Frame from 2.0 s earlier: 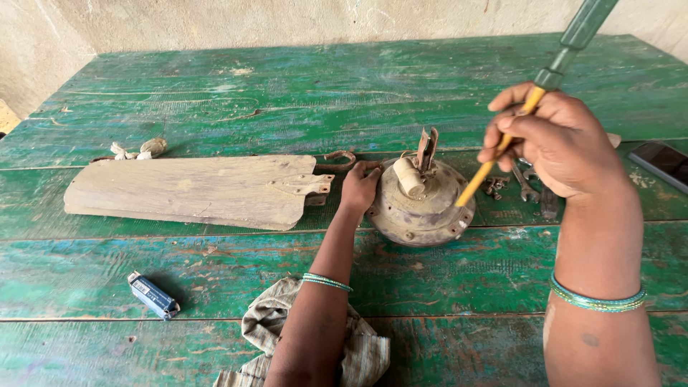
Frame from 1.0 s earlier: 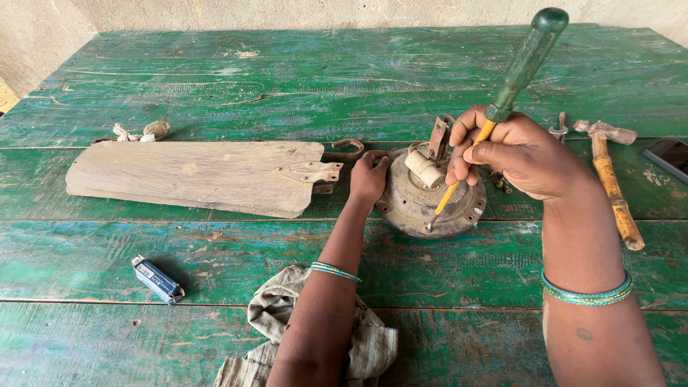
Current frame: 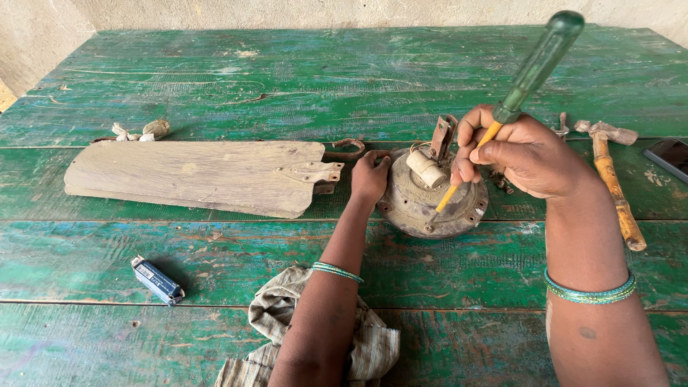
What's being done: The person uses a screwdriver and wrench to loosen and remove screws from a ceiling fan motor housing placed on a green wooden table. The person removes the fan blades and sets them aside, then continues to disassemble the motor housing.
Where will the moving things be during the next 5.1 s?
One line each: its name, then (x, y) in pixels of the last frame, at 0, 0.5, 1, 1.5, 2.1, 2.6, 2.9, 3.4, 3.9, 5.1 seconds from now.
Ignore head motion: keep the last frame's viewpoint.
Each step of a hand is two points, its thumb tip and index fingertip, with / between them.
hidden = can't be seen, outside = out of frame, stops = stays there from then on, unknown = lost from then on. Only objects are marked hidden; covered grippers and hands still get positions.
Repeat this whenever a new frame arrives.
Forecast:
green-handled screwdriver with yellow shaft: (499, 121) (496, 119) (470, 127) (462, 134) (477, 126) (474, 129) (458, 130) (477, 165) (488, 130) (494, 135)
left hand: (387, 159)/(386, 154) (387, 159)/(387, 153) (399, 125)/(398, 117) (482, 131)/(483, 99) (384, 138)/(380, 143) (386, 158)/(381, 166) (386, 158)/(379, 167) (385, 155)/(379, 165) (389, 153)/(382, 165) (389, 155)/(381, 171)
right hand: (477, 151)/(463, 148) (475, 147)/(463, 147) (451, 152)/(453, 156) (475, 150)/(464, 142) outside/(506, 49) (525, 10)/(504, 52) (491, 13)/(472, 62) (538, 71)/(529, 116) (560, 34)/(530, 61) (564, 25)/(530, 61)

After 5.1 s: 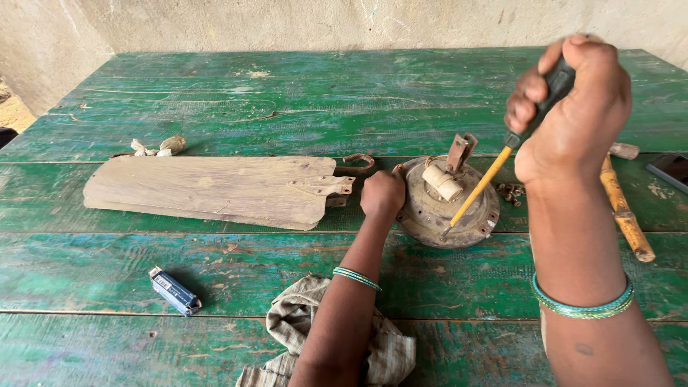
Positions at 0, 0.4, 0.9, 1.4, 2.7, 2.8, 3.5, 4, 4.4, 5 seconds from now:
green-handled screwdriver with yellow shaft: (511, 146) (487, 152) (513, 162) (504, 135) hidden (420, 151) (445, 145) (504, 144) outside (601, 160)
round ceiling fan motor housing: (447, 201) (446, 203) (445, 205) (445, 203) (447, 206) (448, 205) (445, 201) (446, 203) (448, 197) (462, 198)
left hand: (400, 167)/(392, 183) (400, 165)/(390, 179) (405, 164)/(392, 181) (405, 167)/(391, 183) (408, 167)/(394, 184) (407, 168)/(392, 185) (403, 163)/(389, 182) (406, 165)/(392, 183) (404, 166)/(387, 183) (491, 128)/(509, 145)
right hand: (575, 46)/(543, 78) (545, 48)/(518, 93) (567, 73)/(552, 116) (518, 45)/(487, 63) (438, 86)/(429, 120) (464, 72)/(443, 101) (511, 50)/(497, 88) (552, 54)/(540, 101) outside/(658, 59) (476, 215)/(488, 214)

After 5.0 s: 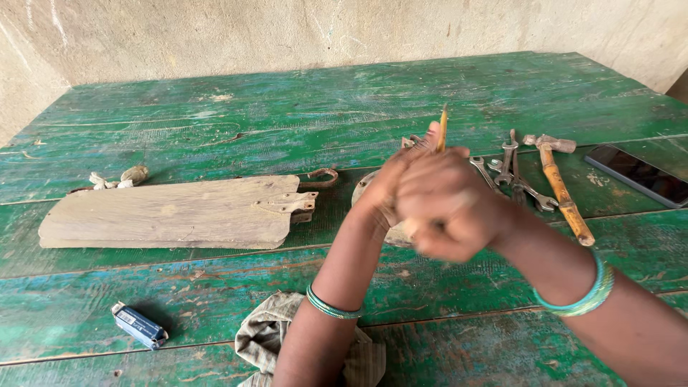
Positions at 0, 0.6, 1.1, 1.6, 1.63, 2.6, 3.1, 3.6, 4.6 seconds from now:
green-handled screwdriver with yellow shaft: (439, 172) (469, 178) (483, 220) (489, 234) stops
long black-handled screwdriver: (516, 175) (516, 175) (516, 175) (516, 175) (516, 175) (548, 135) (493, 151) (502, 123) (461, 163)
round ceiling fan motor housing: (392, 204) (392, 204) (392, 204) (392, 204) (392, 204) (392, 204) (392, 204) (392, 204) (409, 204)
left hand: (433, 136)/(452, 150) (461, 192)/(461, 189) (375, 155)/(371, 155) (365, 161)/(363, 163) (365, 161)/(362, 163) (358, 157)/(353, 158) (428, 155)/(414, 127) (423, 171)/(416, 172) (364, 177)/(359, 189)
right hand: (416, 220)/(428, 218) (457, 160)/(455, 149) (474, 203)/(475, 203) (466, 215)/(470, 198) (467, 215)/(470, 197) (531, 156)/(546, 149) (529, 157)/(524, 132) (565, 55)/(556, 81) (571, 87)/(549, 120)

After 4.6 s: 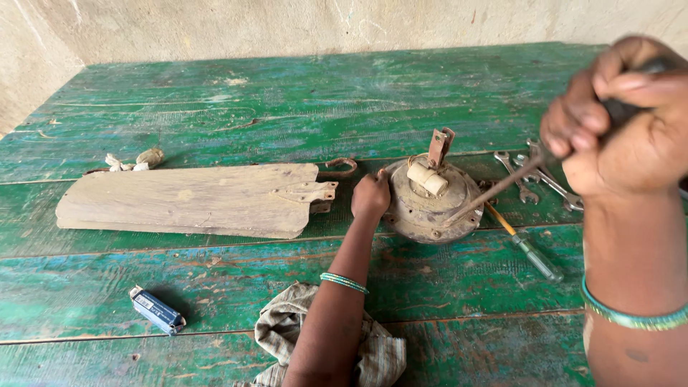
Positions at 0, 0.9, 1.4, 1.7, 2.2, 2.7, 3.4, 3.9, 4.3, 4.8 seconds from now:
long black-handled screwdriver: (541, 158) (547, 169) (547, 163) (546, 161) (546, 160) (548, 159) (550, 160) (545, 160) (507, 151) (489, 155)
right hand: (641, 77)/(609, 113) (676, 72)/(624, 139) (653, 71)/(606, 126) (656, 66)/(611, 122) (654, 65)/(607, 121) (655, 65)/(608, 120) (656, 68)/(608, 122) (646, 68)/(601, 122) (581, 52)/(545, 101) (557, 90)/(534, 127)

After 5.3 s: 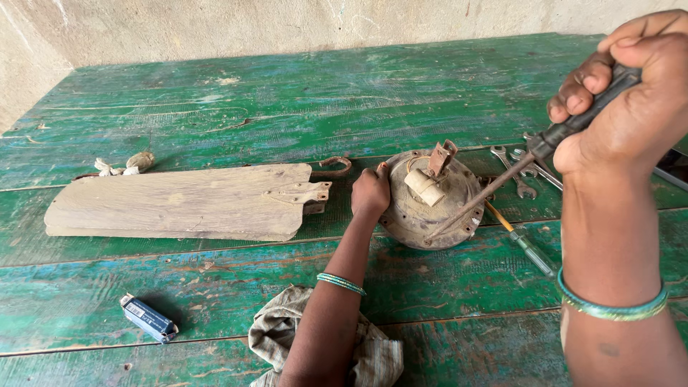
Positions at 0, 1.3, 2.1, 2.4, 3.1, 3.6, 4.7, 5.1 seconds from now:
long black-handled screwdriver: (540, 149) (521, 143) (521, 160) (520, 159) (524, 157) (500, 156) (482, 176) (525, 140)
right hand: (629, 54)/(613, 70) (619, 15)/(596, 83) (619, 41)/(611, 108) (615, 40)/(608, 106) (620, 33)/(613, 100) (575, 47)/(565, 104) (567, 66)/(537, 115) (634, 29)/(596, 85)

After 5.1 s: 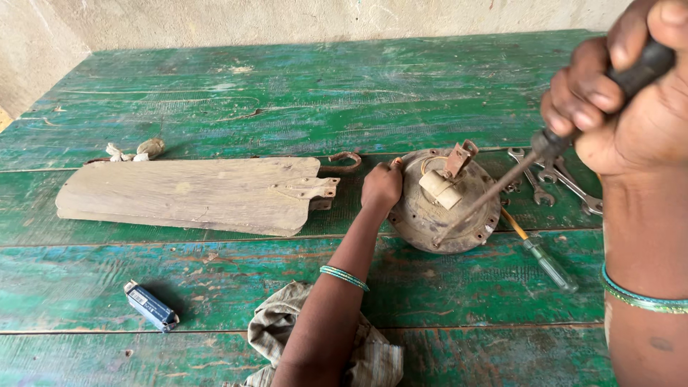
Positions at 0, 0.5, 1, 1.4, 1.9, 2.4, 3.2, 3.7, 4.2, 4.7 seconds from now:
long black-handled screwdriver: (546, 146) (537, 169) (541, 191) (546, 133) (511, 184) (665, 120) (629, 130) (565, 153) (672, 80) (630, 79)
left hand: (397, 160)/(390, 170) (397, 158)/(390, 170) (400, 157)/(392, 165) (403, 157)/(394, 169) (397, 167)/(386, 180) (461, 155)/(469, 142) (495, 218)/(498, 211) (414, 206)/(398, 160) (391, 187)/(386, 178) (390, 199)/(380, 200)
right hand: (675, 31)/(628, 90) (672, 65)/(623, 129) (687, 92)/(647, 153) (674, 19)/(624, 52) (593, 77)/(560, 115) outside (684, 69)/(644, 120) (592, 98)/(574, 142) outside/(687, 60) (670, 44)/(663, 48)

